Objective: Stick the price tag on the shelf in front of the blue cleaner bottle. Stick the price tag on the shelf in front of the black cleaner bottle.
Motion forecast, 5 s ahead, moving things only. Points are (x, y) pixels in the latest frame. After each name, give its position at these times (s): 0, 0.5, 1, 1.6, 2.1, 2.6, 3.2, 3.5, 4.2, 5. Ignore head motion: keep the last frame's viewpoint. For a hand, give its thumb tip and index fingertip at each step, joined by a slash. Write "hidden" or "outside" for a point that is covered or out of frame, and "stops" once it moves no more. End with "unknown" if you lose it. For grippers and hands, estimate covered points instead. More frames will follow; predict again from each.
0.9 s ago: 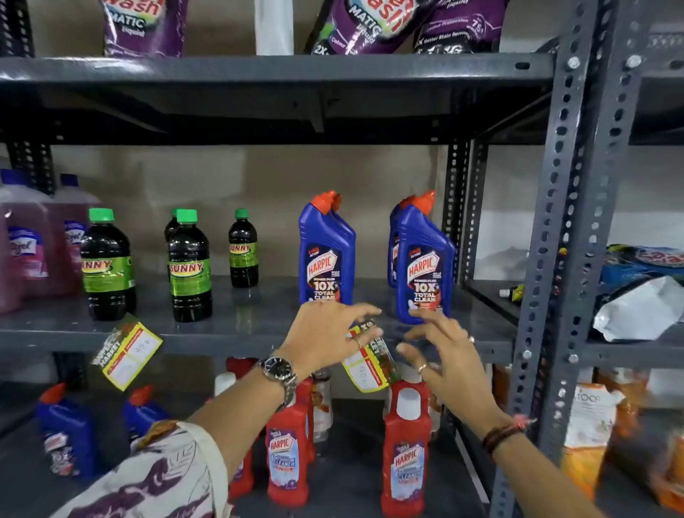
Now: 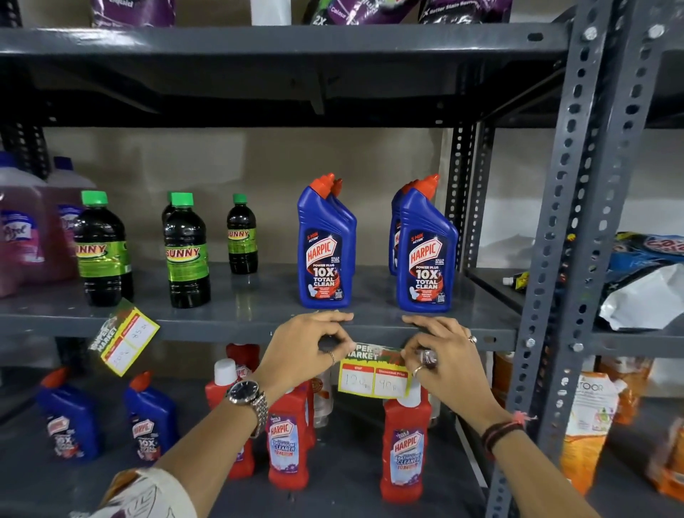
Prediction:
yellow supermarket price tag: (374, 372) (378, 354) stops
yellow supermarket price tag: (125, 337) (125, 337) (125, 337) (125, 337) (125, 337) (95, 336) (93, 340) (91, 360) (101, 340) (74, 338)
left hand: (354, 344)/(351, 344) (357, 332)/(352, 331) (372, 330)/(348, 321) (337, 340)/(334, 321) (127, 324)/(129, 312) (82, 353)/(91, 348) (74, 320)/(79, 323) (71, 336)/(80, 340) (95, 316)/(86, 311) outside
right hand: (405, 355)/(406, 352) (405, 332)/(409, 326) (382, 334)/(408, 314) (419, 335)/(416, 319) (265, 324)/(271, 307) (115, 313)/(130, 291) (131, 308)/(130, 312) (134, 341)/(127, 343) (118, 318)/(144, 306) (46, 327)/(47, 309)

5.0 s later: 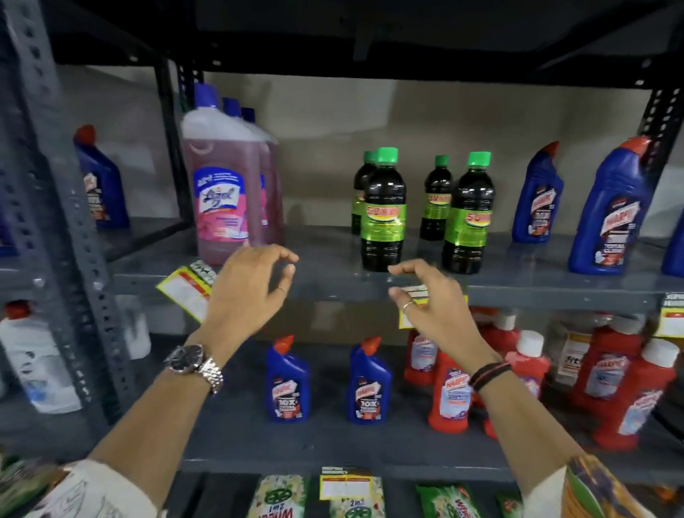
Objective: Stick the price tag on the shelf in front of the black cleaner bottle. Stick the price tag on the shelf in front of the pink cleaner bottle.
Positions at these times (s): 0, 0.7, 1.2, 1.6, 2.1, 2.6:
yellow supermarket price tag: (192, 289) (219, 300) (221, 301) (222, 307) (225, 306) (231, 306)
left hand: (290, 269)/(291, 263) (188, 263)/(186, 265) (175, 266)/(175, 273) (182, 286)/(177, 288) (196, 282)/(180, 270) (193, 284)/(194, 263)
right hand: (394, 293)/(391, 275) (233, 308)/(243, 303) (240, 278)/(244, 283) (237, 283)/(239, 288) (216, 282)/(242, 274) (245, 285)/(248, 270)

